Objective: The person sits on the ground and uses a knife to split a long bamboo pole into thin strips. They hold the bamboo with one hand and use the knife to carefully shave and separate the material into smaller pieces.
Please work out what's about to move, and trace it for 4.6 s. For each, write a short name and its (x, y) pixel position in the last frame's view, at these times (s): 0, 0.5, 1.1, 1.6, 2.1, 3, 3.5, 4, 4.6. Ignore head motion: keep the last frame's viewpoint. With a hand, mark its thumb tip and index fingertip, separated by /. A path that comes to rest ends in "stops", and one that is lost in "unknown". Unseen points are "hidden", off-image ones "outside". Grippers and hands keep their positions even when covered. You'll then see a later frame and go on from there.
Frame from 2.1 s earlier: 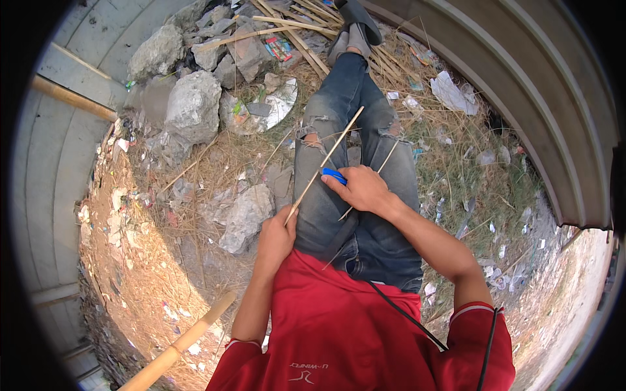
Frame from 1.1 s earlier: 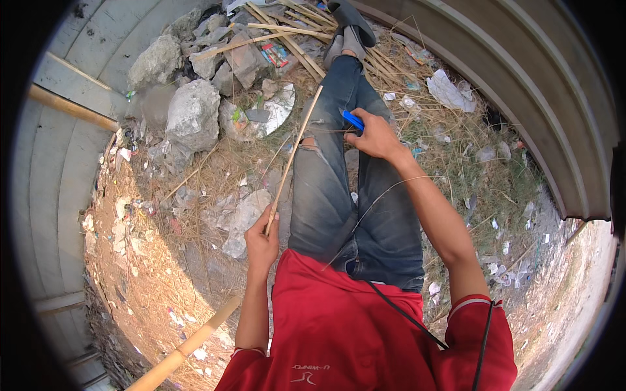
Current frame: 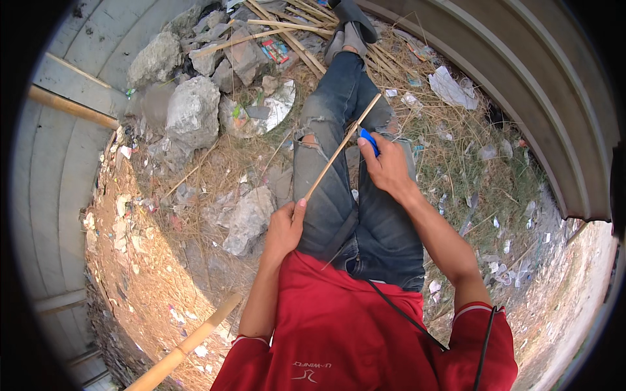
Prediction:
long thin bamboo strip: (325, 171) (319, 166) (308, 190) (315, 172) (306, 205) (305, 182) (314, 174) (302, 172) (316, 172)
blue utility knife: (370, 141) (321, 191) (403, 93) (315, 195) (406, 92) (439, 92) (355, 131) (444, 98) (345, 136)
left hand: (302, 201)/(299, 216) (297, 199)/(298, 216) (283, 226)/(286, 250) (292, 196)/(295, 223) (277, 236)/(278, 260) (281, 212)/(285, 237) (286, 204)/(289, 232) (280, 206)/(292, 206) (301, 209)/(302, 196)
right hand: (361, 141)/(370, 149) (314, 195)/(333, 196) (392, 88)/(400, 109) (308, 198)/(329, 202) (388, 92)/(400, 108) (422, 100)/(433, 104) (333, 143)/(344, 146) (425, 93)/(434, 97) (323, 145)/(332, 149)

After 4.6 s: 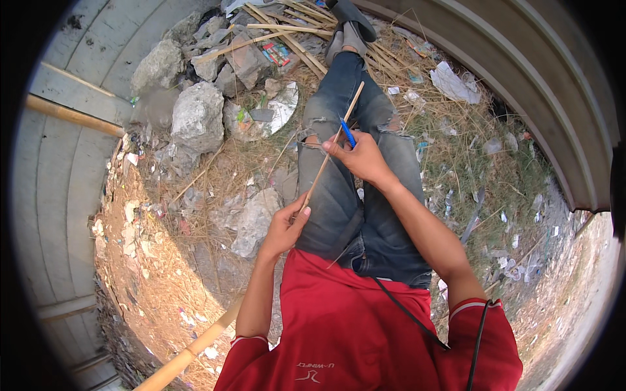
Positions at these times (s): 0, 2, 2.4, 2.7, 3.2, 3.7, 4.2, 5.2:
long thin bamboo strip: (321, 172) (305, 167) (322, 170) (321, 169) (314, 188) (323, 171) (320, 176) (320, 168)
blue utility knife: (348, 135) (429, 112) (386, 142) (325, 198) (414, 96) (337, 184) (353, 140) (336, 162)
left hand: (307, 209)/(308, 196) (295, 215)/(296, 203) (311, 210)/(310, 201) (312, 208)/(310, 199) (298, 234)/(294, 222) (313, 206)/(308, 193) (306, 221)/(301, 206) (311, 210)/(312, 199)
right hand: (327, 144)/(336, 149) (415, 122)/(418, 117) (377, 144)/(390, 153) (321, 203)/(336, 201) (403, 95)/(412, 112) (329, 186)/(350, 192) (352, 140)/(370, 146) (334, 159)/(355, 164)

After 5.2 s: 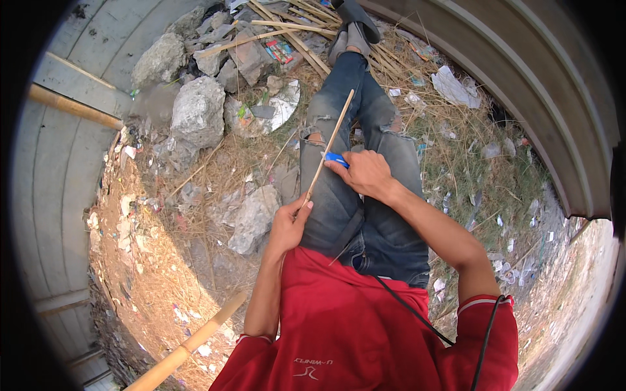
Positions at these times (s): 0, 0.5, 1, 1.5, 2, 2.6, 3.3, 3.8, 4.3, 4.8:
long thin bamboo strip: (321, 166) (307, 174) (312, 163) (324, 173) (318, 158) (329, 180) (327, 152) (317, 143) (323, 172) (314, 158)
blue utility knife: (337, 160) (392, 105) (338, 165) (346, 156) (322, 180) (418, 86) (340, 168) (337, 137) (413, 101) (370, 154)
left hand: (311, 208)/(311, 197) (295, 219)/(297, 208) (302, 208)/(307, 197) (308, 218)/(316, 210) (303, 205)/(311, 197) (305, 225)/(310, 215) (318, 195)/(311, 178) (305, 190)/(299, 175) (307, 214)/(301, 199) (302, 205)/(296, 191)
right hand: (335, 158)/(356, 163) (384, 100)/(396, 123) (330, 169)/(349, 173) (339, 163)/(360, 166) (319, 180)/(342, 177) (405, 82)/(412, 104) (332, 177)/(355, 174) (333, 141)/(354, 139) (395, 104)/(405, 113) (369, 167)/(381, 168)

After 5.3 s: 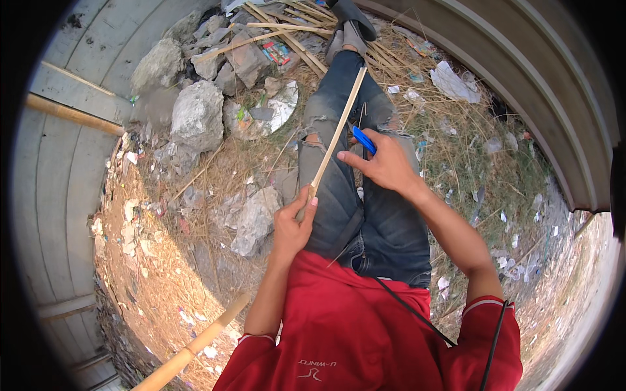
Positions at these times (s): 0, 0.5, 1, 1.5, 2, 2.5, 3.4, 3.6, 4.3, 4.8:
long thin bamboo strip: (329, 154) (327, 146) (341, 154) (336, 147) (337, 155) (333, 150) (341, 137) (342, 130) (341, 131) (342, 136)
blue utility knife: (364, 141) (350, 158) (388, 97) (369, 123) (383, 104) (371, 119) (355, 149) (347, 157) (341, 175) (345, 171)
left hand: (314, 201)/(306, 186) (313, 198)/(309, 185) (315, 208)/(317, 195) (314, 203)/(305, 187) (314, 208)/(305, 192) (314, 203)/(304, 186) (319, 194)/(308, 178) (323, 187)/(311, 169) (325, 191)/(314, 173) (325, 194)/(317, 178)
right hand: (344, 152)/(358, 143) (336, 161)/(343, 155) (375, 96)/(385, 115) (355, 123)/(375, 142) (369, 105)/(389, 131) (362, 112)/(379, 136) (349, 133)/(365, 153) (344, 141)/(360, 159) (331, 175)/(343, 194) (334, 173)/(345, 185)

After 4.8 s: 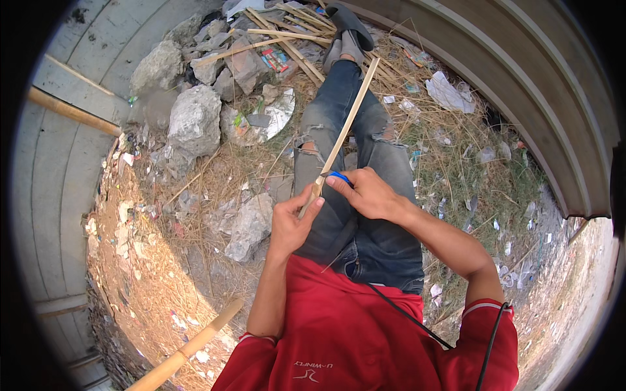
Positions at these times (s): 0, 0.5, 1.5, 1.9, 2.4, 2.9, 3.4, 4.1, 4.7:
long thin bamboo strip: (338, 145) (336, 141) (172, 217) (175, 205) (289, 107) (287, 114) (301, 110) (300, 106) (313, 124)
blue utility knife: (340, 179) (340, 194) (262, 128) (251, 164) (315, 72) (316, 137) (305, 177) (303, 183) (322, 138)
left hand: (320, 201)/(313, 185) (317, 200)/(311, 184) (141, 264)/(141, 225) (145, 263)/(147, 226) (311, 261)/(300, 243) (281, 205)/(278, 190) (286, 201)/(284, 190) (282, 204)/(285, 192) (291, 218)/(303, 212)
right hand: (330, 181)/(340, 193) (329, 177)/(346, 201) (228, 126)/(226, 136) (213, 162)/(225, 165) (290, 71)/(289, 70) (298, 144)/(317, 141) (296, 189)/(317, 179) (291, 193)/(311, 187) (308, 155)/(326, 150)

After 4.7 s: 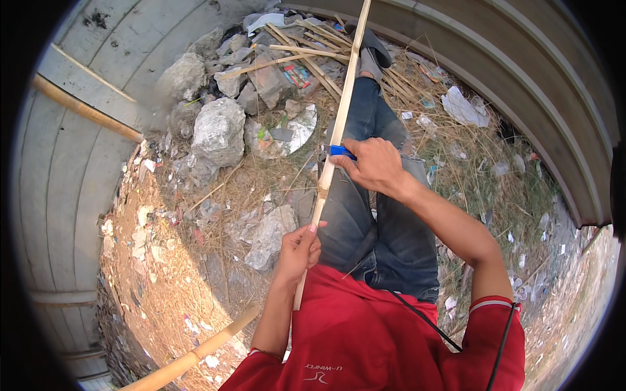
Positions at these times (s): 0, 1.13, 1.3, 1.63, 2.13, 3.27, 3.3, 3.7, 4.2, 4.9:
long thin bamboo strip: (336, 140) (337, 128) (347, 130) (350, 132) (329, 147) (296, 103) (302, 90) (436, 25) (467, 31) (464, 15)
blue utility knife: (343, 152) (445, 152) (389, 175) (346, 187) (355, 162) (437, 167) (451, 169) (444, 245) stops
dark curved machete: (482, 243) (482, 243) (482, 243) (482, 243) (482, 243) (482, 243) (482, 243) (479, 239) (479, 233) (560, 119)
left hand: (314, 227)/(325, 223) (308, 216)/(311, 208) (319, 212)/(323, 206) (322, 213)/(322, 207) (307, 220)/(321, 221) (293, 93)/(281, 78) (306, 79)/(295, 65) (453, 2)/outside (487, 28)/(476, 21) outside
right hand: (331, 168)/(348, 164) (433, 152)/(450, 151) (384, 178)/(396, 177) (338, 193)/(359, 188) (345, 165)/(360, 164) (433, 151)/(424, 156) (446, 159)/(439, 163) (459, 258)/(474, 258) (462, 248)/(470, 251) (529, 165)/(544, 135)

